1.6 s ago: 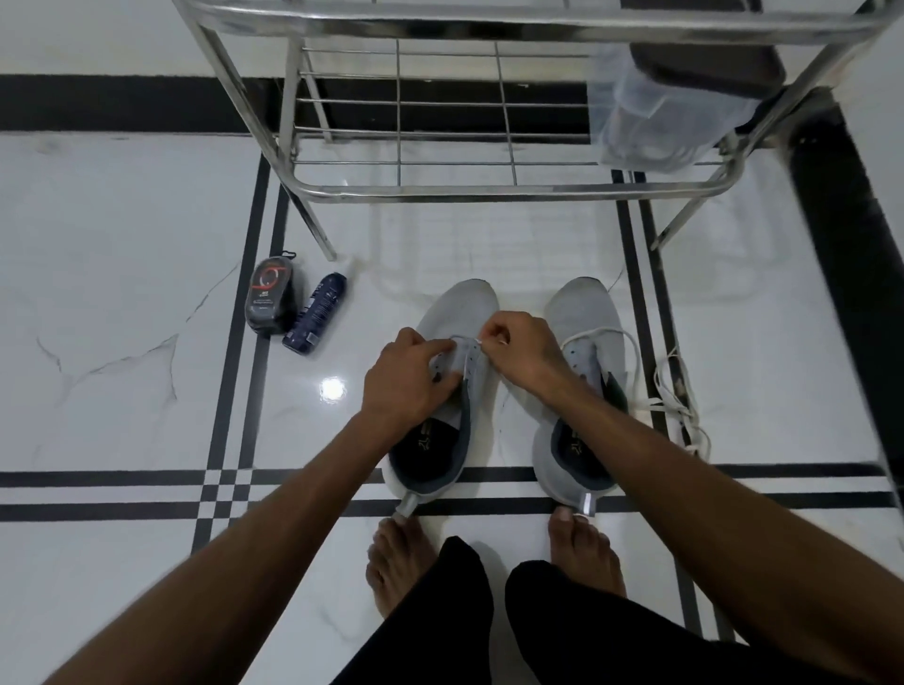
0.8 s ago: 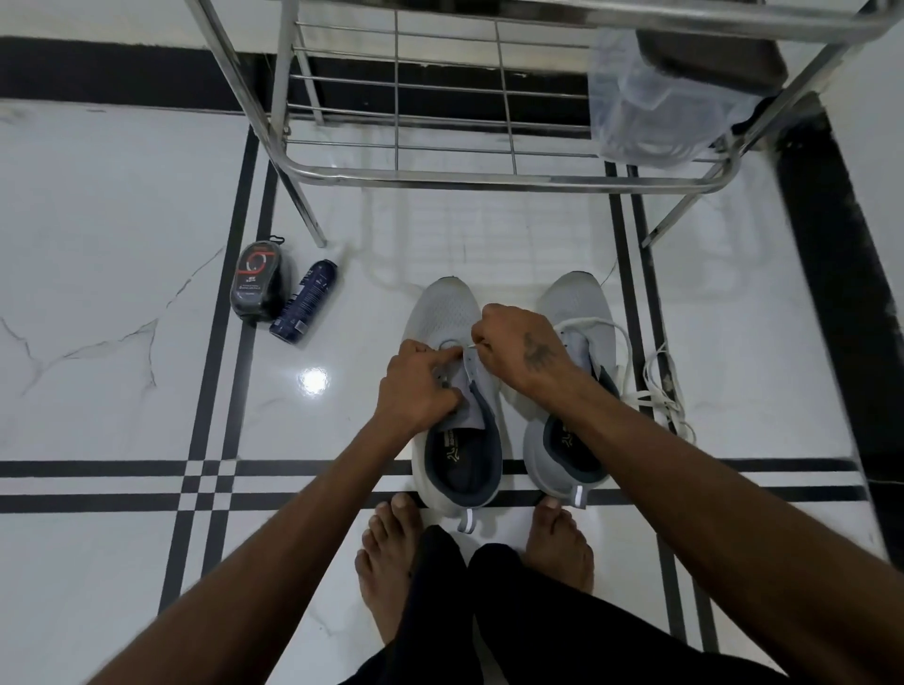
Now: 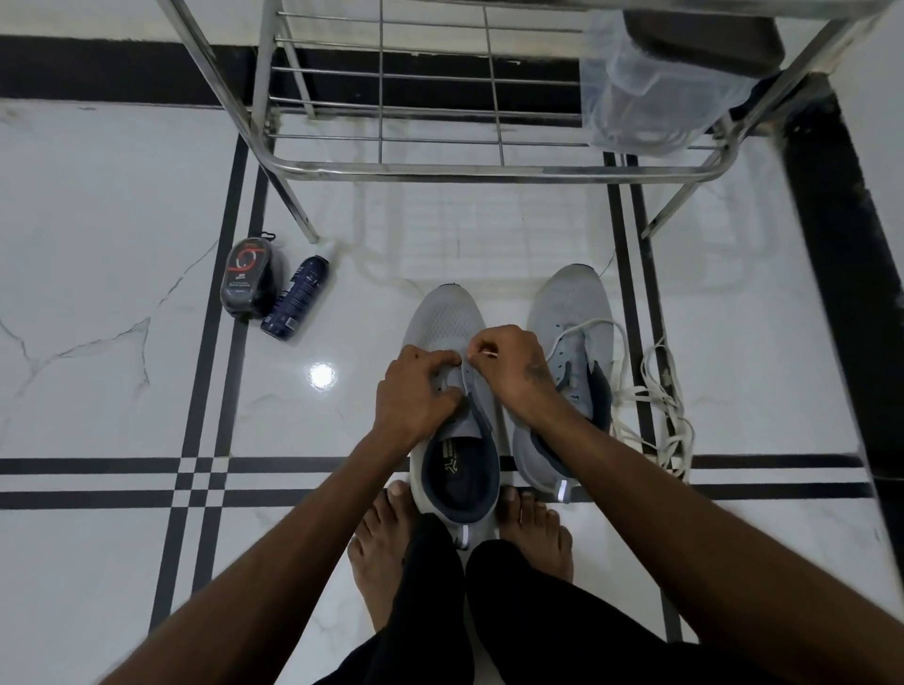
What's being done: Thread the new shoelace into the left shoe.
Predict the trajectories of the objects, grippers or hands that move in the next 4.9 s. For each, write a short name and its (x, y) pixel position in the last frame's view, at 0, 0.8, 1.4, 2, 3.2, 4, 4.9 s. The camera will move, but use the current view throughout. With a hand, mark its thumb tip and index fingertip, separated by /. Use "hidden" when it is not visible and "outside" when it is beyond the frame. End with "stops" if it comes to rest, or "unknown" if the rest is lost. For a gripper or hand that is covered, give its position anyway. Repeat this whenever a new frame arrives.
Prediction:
white shoelace: (469, 357) (475, 363) (427, 356) (464, 360) (420, 353) (481, 355) (511, 333)
left hand: (461, 389)/(458, 359) (453, 359)/(450, 366) (408, 351)/(404, 347) (452, 359)/(448, 350) (376, 356)/(383, 348) (452, 359)/(445, 358) (475, 338)/(474, 338)
right hand: (477, 353)/(468, 358) (467, 390)/(475, 350) (449, 383)/(461, 359) (454, 389)/(461, 360) (455, 387)/(469, 354) (528, 344)/(544, 353) (628, 358)/(625, 352)

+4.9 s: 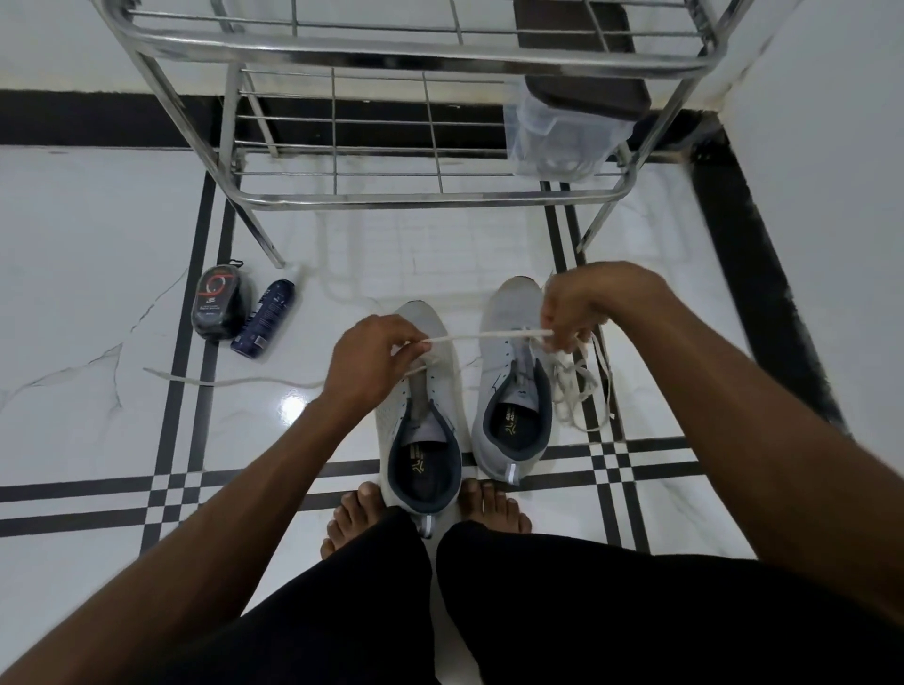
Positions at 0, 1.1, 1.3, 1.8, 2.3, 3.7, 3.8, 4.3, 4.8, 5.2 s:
white shoelace: (459, 336) (460, 407) (444, 400) (421, 363) (395, 364) (442, 362) (442, 361) (432, 365) (436, 362) (426, 362)
left hand: (428, 342)/(428, 343) (435, 390)/(446, 373) (398, 364)/(407, 352) (407, 361)/(395, 368) (358, 361)/(346, 366) (403, 380)/(393, 381) (401, 381)/(393, 383) (403, 373)/(398, 355) (408, 357)/(401, 365) (403, 364)/(397, 372)
right hand: (559, 351)/(558, 347) (566, 301)/(548, 290) (536, 355)/(527, 353) (429, 384)/(431, 338) (443, 384)/(435, 344) (490, 335)/(473, 343) (479, 342)/(465, 344) (463, 355)/(443, 363) (473, 345)/(440, 343) (420, 385)/(416, 346)

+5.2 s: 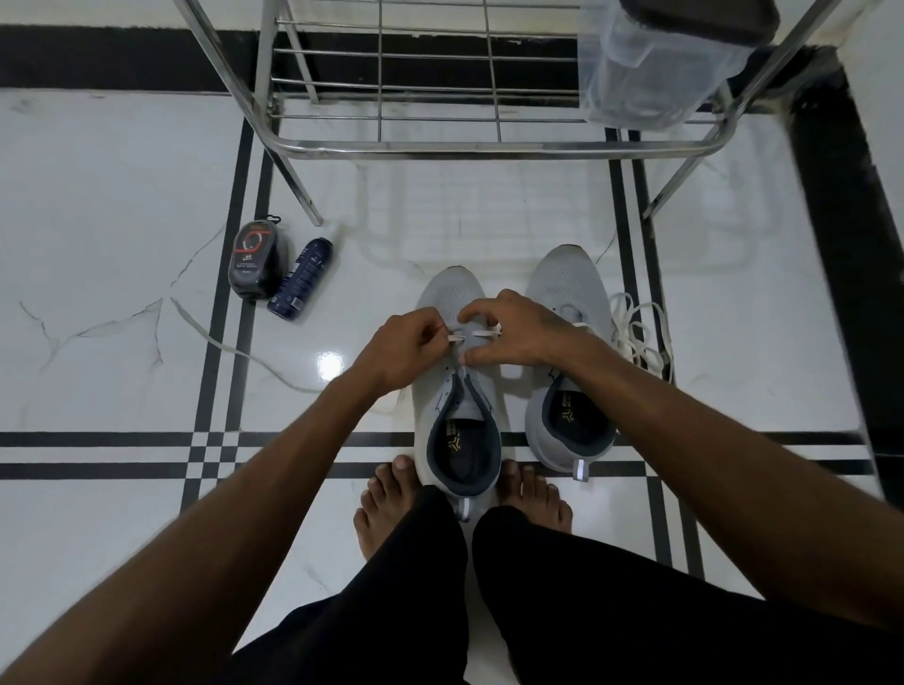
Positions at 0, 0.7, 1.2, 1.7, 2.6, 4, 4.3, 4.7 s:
white shoelace: (469, 335) (438, 344) (435, 350) (434, 350) (445, 351) (455, 313) (463, 310) (453, 339)
left hand: (444, 335)/(437, 344) (412, 337)/(405, 348) (409, 350)/(400, 360) (406, 337)/(408, 343) (414, 346)/(418, 356) (414, 312)/(411, 330) (428, 316)/(432, 325) (457, 340)/(444, 339)
right hand: (462, 359)/(459, 317) (460, 371)/(456, 327) (461, 373)/(455, 329) (477, 339)/(456, 317) (492, 343)/(480, 342) (481, 335)/(464, 267) (499, 312)/(487, 315) (457, 340)/(451, 341)

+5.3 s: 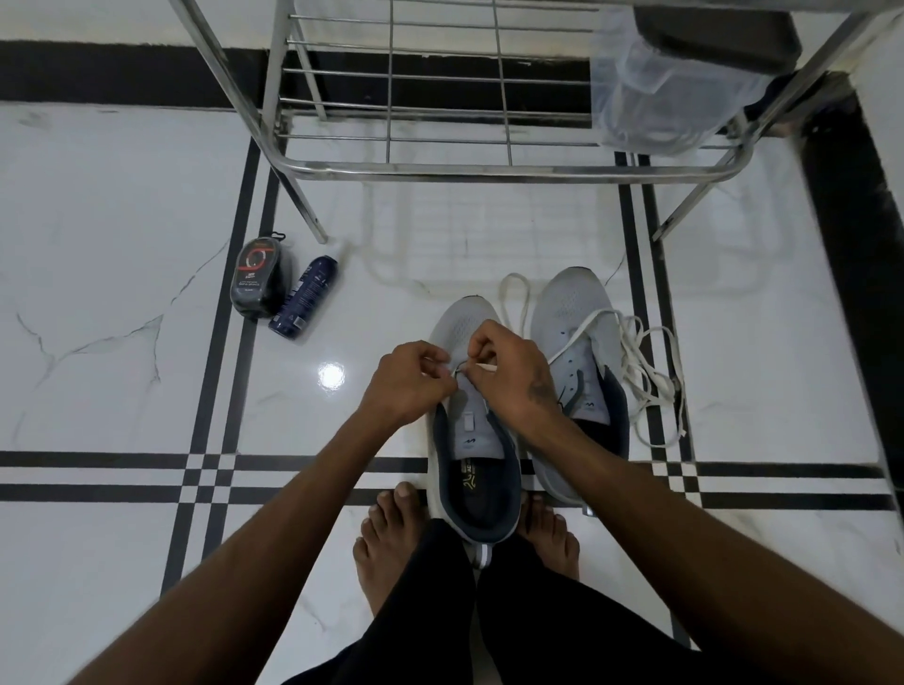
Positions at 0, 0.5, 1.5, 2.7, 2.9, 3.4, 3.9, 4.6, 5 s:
white shoelace: (477, 366) (479, 377) (461, 376) (403, 356) (438, 364) (389, 362) (454, 378) (442, 380) (443, 377)
left hand: (449, 384)/(447, 362) (453, 383)/(450, 356) (453, 389)/(447, 349) (288, 332)/(280, 318) (426, 367)/(433, 345) (288, 360)/(292, 354) (433, 373)/(431, 364) (436, 379)/(434, 368) (411, 369)/(408, 375)
right hand: (468, 366)/(475, 360) (469, 372)/(475, 370) (477, 369)/(482, 366) (470, 395)/(508, 321) (468, 395)/(510, 320) (470, 395)/(514, 325) (456, 396)/(513, 321) (482, 372)/(482, 358) (497, 366)/(494, 374)

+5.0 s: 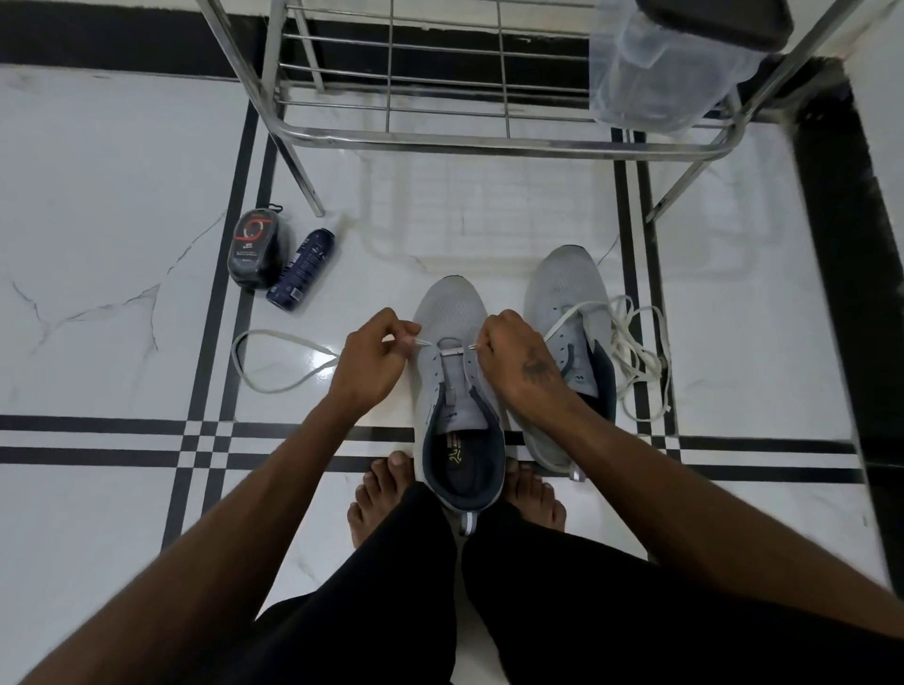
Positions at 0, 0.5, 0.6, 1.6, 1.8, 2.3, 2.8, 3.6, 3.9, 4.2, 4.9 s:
grey sneaker: (458, 395) (466, 400) (465, 400) (471, 403) (473, 403) (473, 404) (474, 403) (492, 435) stops
white shoelace: (438, 349) (442, 351) (443, 351) (441, 349) (448, 351) (447, 349) (447, 350) (459, 353) (468, 354) (447, 319) outside
left hand: (407, 341)/(404, 347) (426, 342)/(415, 345) (429, 345)/(416, 347) (438, 354)/(439, 343) (437, 347)/(430, 346) (434, 351)/(417, 348) (432, 354)/(416, 353) (409, 334)/(407, 335) (420, 284)/(415, 283) (420, 177)/(414, 174) unknown
right hand: (491, 339)/(488, 348) (467, 345)/(462, 322) (471, 349)/(463, 324) (460, 375)/(469, 341) (460, 378)/(469, 341) (462, 380)/(472, 338) (465, 380)/(472, 340) (520, 347)/(535, 348) (551, 275)/(558, 261) (613, 106)/(612, 127) unknown

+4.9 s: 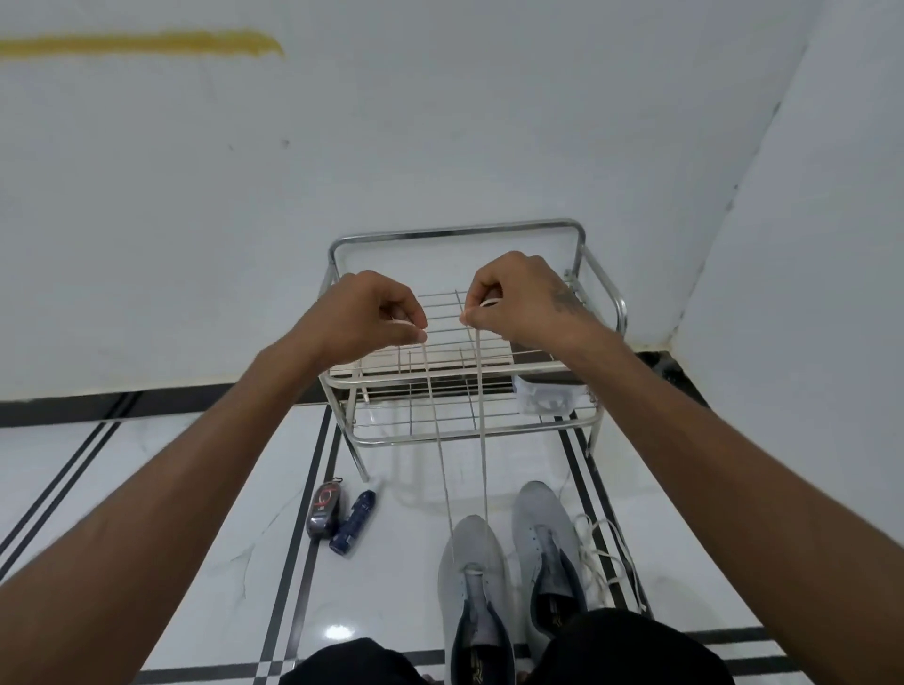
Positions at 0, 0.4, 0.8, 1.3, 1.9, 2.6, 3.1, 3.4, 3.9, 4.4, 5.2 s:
grey sneaker: (475, 605) (475, 605) (475, 605) (475, 605) (475, 605) (475, 605) (470, 597) (468, 596) (469, 595) (471, 596) (461, 581)
white shoelace: (480, 424) (470, 401) (454, 394) (463, 392) (461, 394) (434, 542) (429, 528) (433, 534) (439, 543) (452, 560) (432, 556)
left hand: (426, 339)/(421, 331) (440, 291)/(435, 296) (455, 274)/(452, 262) (464, 256)/(460, 251) (463, 257)/(461, 247) (396, 481)/(391, 489) (471, 590)/(449, 575) (465, 591)/(453, 575) (455, 586)/(456, 567) (459, 585)/(461, 566) (379, 553)/(389, 547)
right hand: (462, 317)/(470, 315) (458, 288)/(461, 287) (462, 265)/(464, 252) (468, 252)/(470, 245) (463, 248)/(464, 243) (485, 479)/(480, 483) (475, 581)/(469, 587) (476, 572)/(463, 572) (469, 581)/(467, 567) (473, 578)/(477, 567) (468, 592)/(474, 565)

